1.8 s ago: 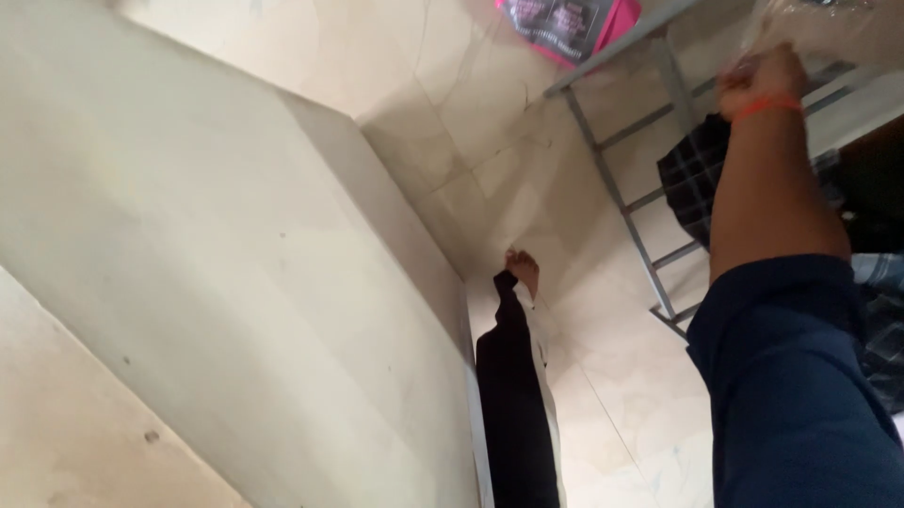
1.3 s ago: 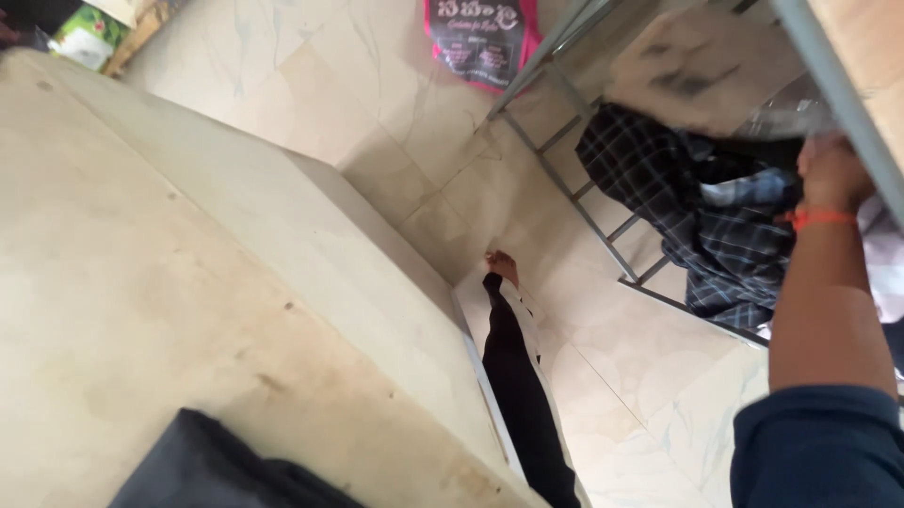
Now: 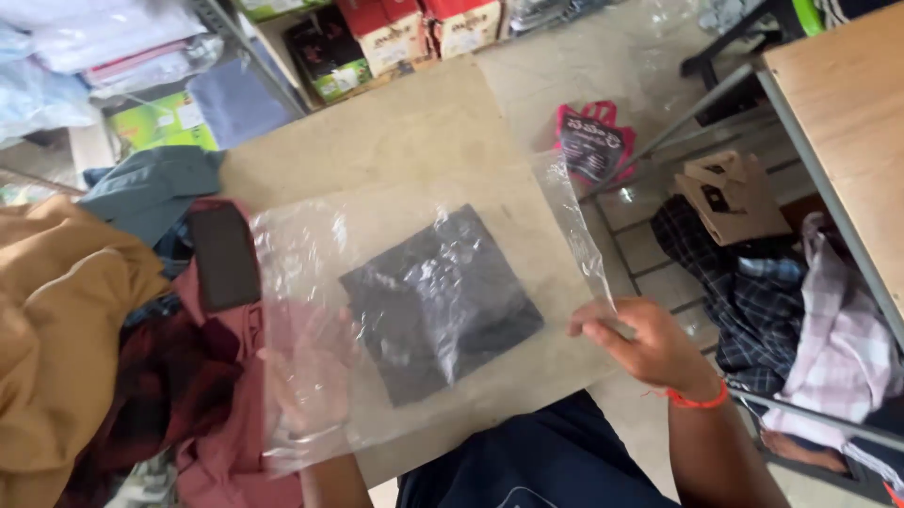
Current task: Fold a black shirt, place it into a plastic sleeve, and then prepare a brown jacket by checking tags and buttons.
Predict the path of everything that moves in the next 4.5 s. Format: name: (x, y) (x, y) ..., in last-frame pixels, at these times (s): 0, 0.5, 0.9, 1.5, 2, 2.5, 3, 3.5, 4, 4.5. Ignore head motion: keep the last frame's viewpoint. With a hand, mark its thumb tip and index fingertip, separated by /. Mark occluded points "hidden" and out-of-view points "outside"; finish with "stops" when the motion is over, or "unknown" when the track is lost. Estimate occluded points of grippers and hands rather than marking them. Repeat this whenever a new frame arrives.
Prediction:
folded black shirt: (441, 303) (441, 303) (436, 293) (538, 331) (536, 315) (539, 309) (478, 307) stops
clear plastic sleeve: (431, 303) (391, 283) (374, 242) (400, 240) (391, 235) (325, 216) stops
left hand: (285, 352)/(323, 311) (311, 371)/(307, 363) (356, 353)/(360, 342) (395, 347)/(404, 349) (389, 363)/(368, 309) (366, 330)/(346, 302) (371, 327)/(345, 298) (371, 343)/(341, 322) stops
right hand: (596, 332)/(578, 324) (587, 249)/(585, 234) (494, 272)/(512, 248) (599, 329)/(584, 317) (588, 312)/(583, 296) (584, 394)/(567, 375) (518, 311)/(533, 265) (474, 297)/(477, 260) stops

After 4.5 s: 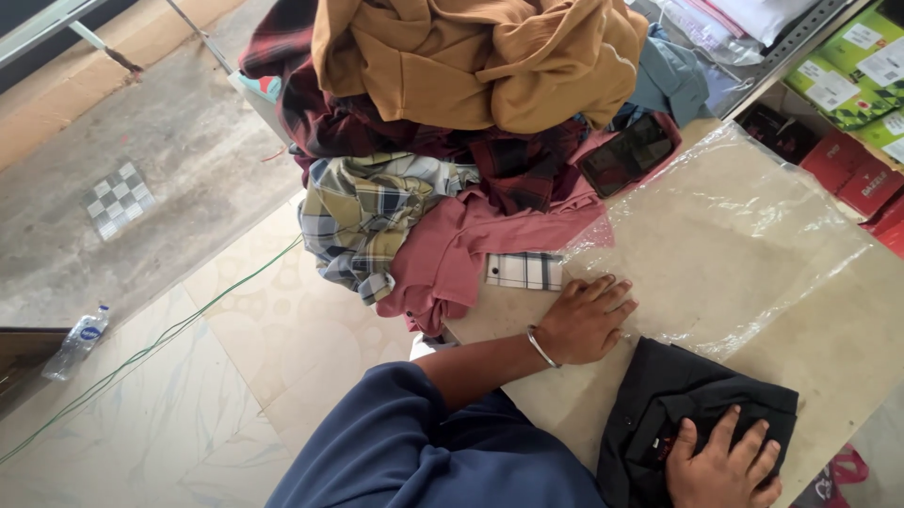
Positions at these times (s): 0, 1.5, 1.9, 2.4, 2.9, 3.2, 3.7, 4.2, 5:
folded black shirt: (696, 430) (696, 430) (683, 446) (678, 447) (653, 477) (605, 471) (605, 471) (593, 450) (585, 454)
clear plastic sleeve: (713, 237) (713, 237) (713, 237) (713, 237) (713, 237) (689, 286) (634, 272) (624, 266) (627, 304)
left hand: (618, 334)/(633, 302) (615, 330)/(629, 299) (617, 332)/(636, 302) (613, 319)/(640, 299) (637, 329)/(643, 324) (618, 337)/(623, 333) (598, 321)/(598, 316) (592, 339)/(591, 335) (606, 355)/(602, 352)
right hand: (688, 424)/(731, 421) (694, 417)/(739, 408) (698, 411)/(751, 410) (691, 413)/(739, 408) (658, 439)/(700, 424) (613, 443)/(650, 426) (583, 433)/(613, 410) (641, 444)/(680, 436) (616, 470)/(634, 435)

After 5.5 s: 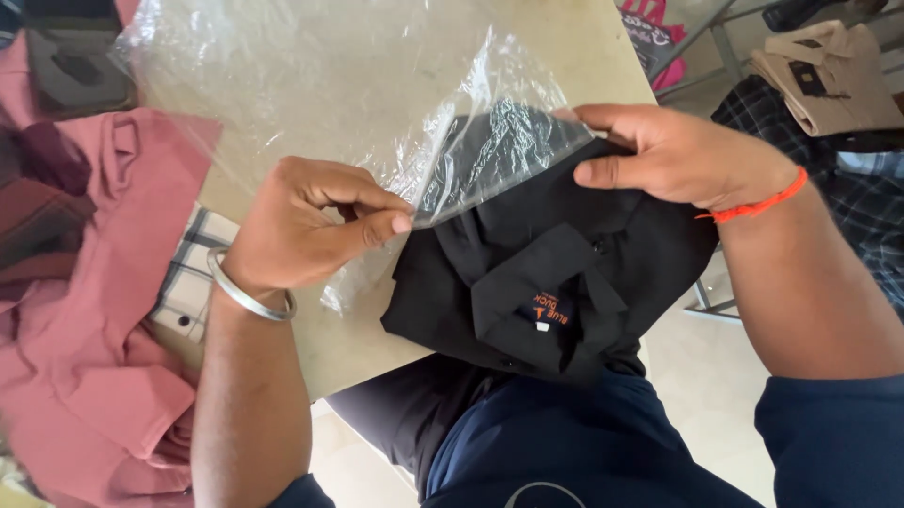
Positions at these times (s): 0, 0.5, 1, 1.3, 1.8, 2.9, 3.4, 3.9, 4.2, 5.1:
folded black shirt: (544, 240) (545, 247) (550, 245) (550, 238) (535, 247) (544, 241) (519, 223) (453, 185) (397, 147) (353, 122)
clear plastic sleeve: (353, 99) (345, 116) (366, 102) (366, 102) (361, 121) (375, 132) (375, 139) (367, 142) (355, 138) (354, 151)
left hand: (404, 222)/(403, 212) (433, 240)/(431, 219) (426, 247)/(426, 212) (411, 296)/(401, 222) (323, 294)/(326, 277) (341, 294)/(333, 287) (346, 302)/(339, 288) (369, 318)/(369, 307) (375, 324)/(373, 312) (397, 347)/(393, 353)
right hand: (578, 177)/(549, 132) (566, 180)/(543, 76) (564, 154)/(534, 100) (562, 148)/(530, 106) (537, 161)/(523, 118) (604, 357)/(584, 325) (575, 370)/(572, 300) (509, 293)/(454, 271) (450, 249)/(386, 226) (400, 290)/(335, 211)

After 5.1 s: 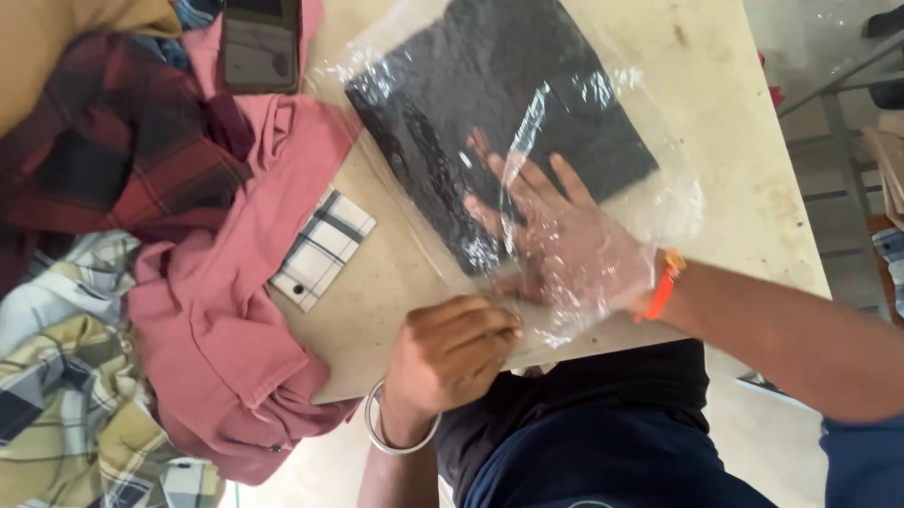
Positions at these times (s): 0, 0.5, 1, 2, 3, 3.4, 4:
folded black shirt: (497, 124) (533, 177) (513, 159) (487, 118) (560, 216) (577, 213) (565, 203)
clear plastic sleeve: (501, 148) (537, 195) (506, 169) (501, 154) (611, 222) (628, 219) (626, 202)
left hand: (507, 330)/(507, 333) (571, 384)/(578, 380) (558, 350)/(567, 342) (582, 368)/(595, 354) (594, 319)/(529, 239) (611, 238)/(562, 150) (595, 161)/(556, 91)
right hand: (502, 283)/(472, 197) (545, 277)/(535, 197) (489, 230)/(477, 151) (466, 170)/(455, 102) (758, 355)/(800, 267) (657, 234)/(672, 149) (599, 134)/(610, 63)

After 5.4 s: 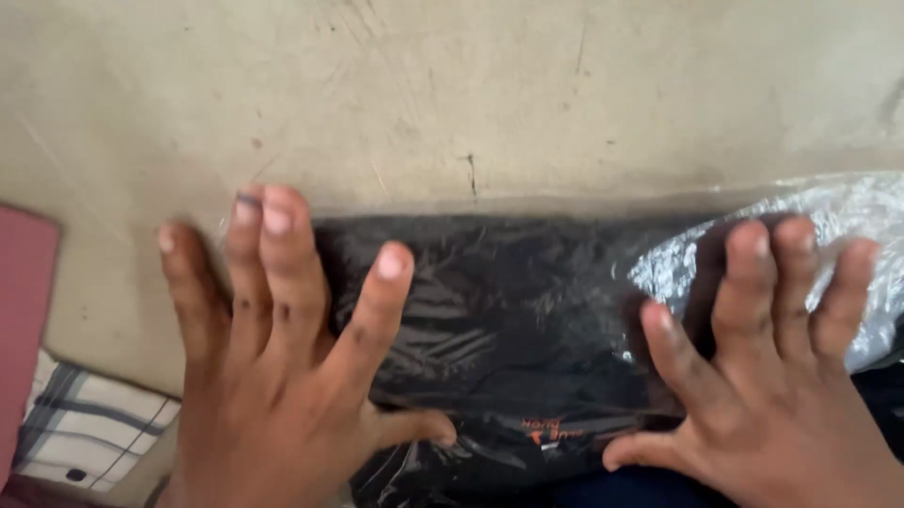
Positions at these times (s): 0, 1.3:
folded black shirt: (494, 360) (497, 470)
clear plastic sleeve: (579, 346) (548, 401)
left hand: (445, 455)/(401, 253) outside
right hand: (612, 473)/(640, 303) outside

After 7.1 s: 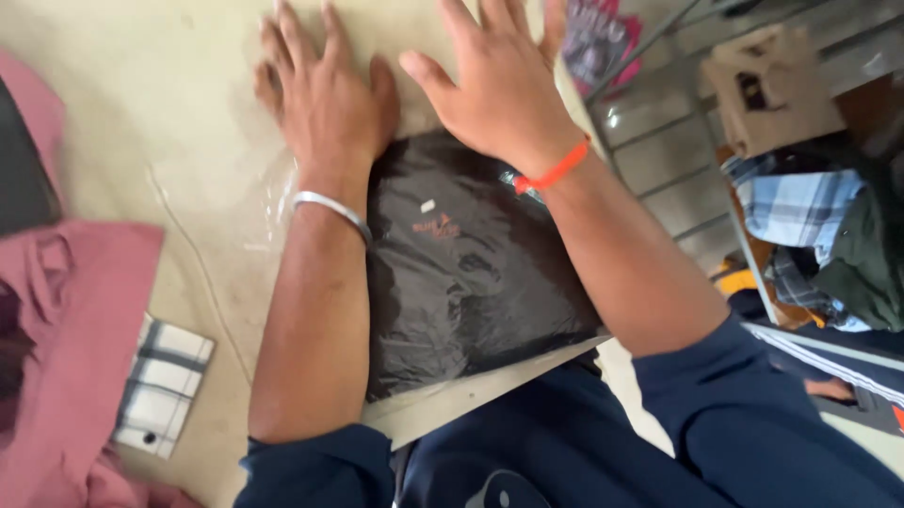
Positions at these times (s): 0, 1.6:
folded black shirt: (466, 261) (622, 267)
clear plastic sleeve: (438, 219) (568, 246)

